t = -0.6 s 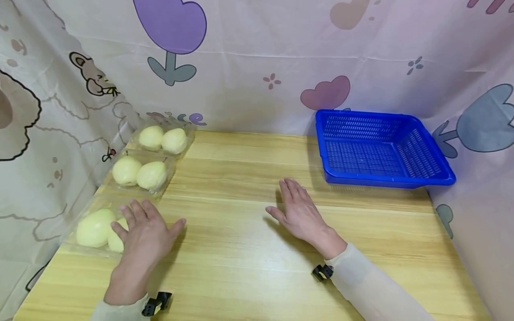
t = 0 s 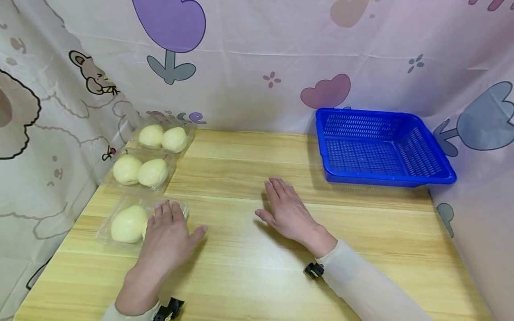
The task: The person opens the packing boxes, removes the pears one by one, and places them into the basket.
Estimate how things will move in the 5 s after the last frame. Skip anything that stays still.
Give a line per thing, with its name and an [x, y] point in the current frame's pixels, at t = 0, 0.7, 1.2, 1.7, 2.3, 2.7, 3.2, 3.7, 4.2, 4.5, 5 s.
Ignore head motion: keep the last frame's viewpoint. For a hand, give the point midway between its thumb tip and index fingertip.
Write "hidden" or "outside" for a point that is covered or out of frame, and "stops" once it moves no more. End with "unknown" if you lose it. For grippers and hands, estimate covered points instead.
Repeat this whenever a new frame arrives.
clear plastic clamshell box: [143, 222] [178, 218] [209, 199] [233, 185] [240, 181] [248, 180] [259, 178] stops
yellow pear with dark stem: [148, 227] hidden hidden [256, 186] [251, 183] [258, 181] [269, 181] stops
yellow pear with pale stem: [128, 224] [164, 220] [196, 200] [220, 188] [230, 183] [237, 182] [249, 179] stops
left hand: [182, 216] [211, 217] [240, 207] [249, 176] [227, 189] [234, 194] [249, 194] [252, 190] [237, 188] [230, 186] [230, 189]
right hand: [257, 197] [246, 196] [254, 190] [259, 184] [252, 188] [258, 187] [267, 188] unknown

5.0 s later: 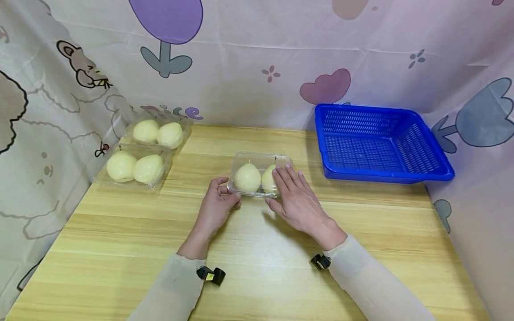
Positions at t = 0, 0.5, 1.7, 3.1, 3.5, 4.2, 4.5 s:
left hand: [228, 187] [237, 194] [264, 201] stops

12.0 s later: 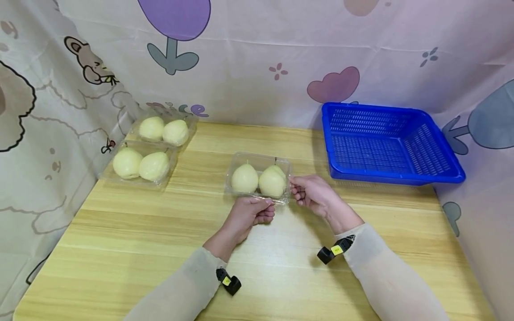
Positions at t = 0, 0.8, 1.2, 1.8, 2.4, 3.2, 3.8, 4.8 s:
left hand: [268, 206] [265, 203] [266, 203] [267, 204] [268, 205] [271, 206] [271, 211] [240, 181]
right hand: [284, 183] [285, 179] [285, 178] [287, 175] [292, 161] [295, 154] [295, 150] [275, 180]

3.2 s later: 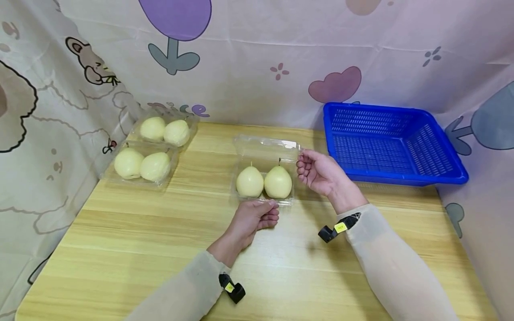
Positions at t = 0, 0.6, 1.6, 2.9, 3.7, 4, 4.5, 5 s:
yellow pear with dark stem: [278, 183] [278, 183] [278, 183] [278, 185] [277, 180] [277, 180] [278, 179] [282, 171]
left hand: [272, 207] [272, 212] [241, 181] stops
right hand: [297, 154] [296, 150] [276, 180] [273, 185] [274, 180] [273, 181] [274, 181] [279, 173]

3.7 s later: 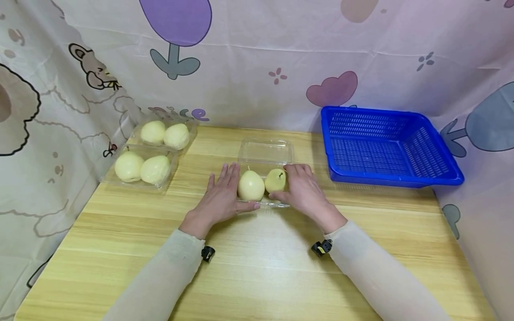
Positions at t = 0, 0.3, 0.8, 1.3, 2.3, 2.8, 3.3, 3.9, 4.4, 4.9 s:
yellow pear with dark stem: [276, 182] [276, 182] [277, 181] [280, 173] [322, 146] [354, 147] [346, 158] [345, 160] stops
right hand: [273, 182] [272, 183] [273, 183] [278, 175] [320, 148] [353, 147] [342, 161] [341, 165] [343, 166] [342, 141]

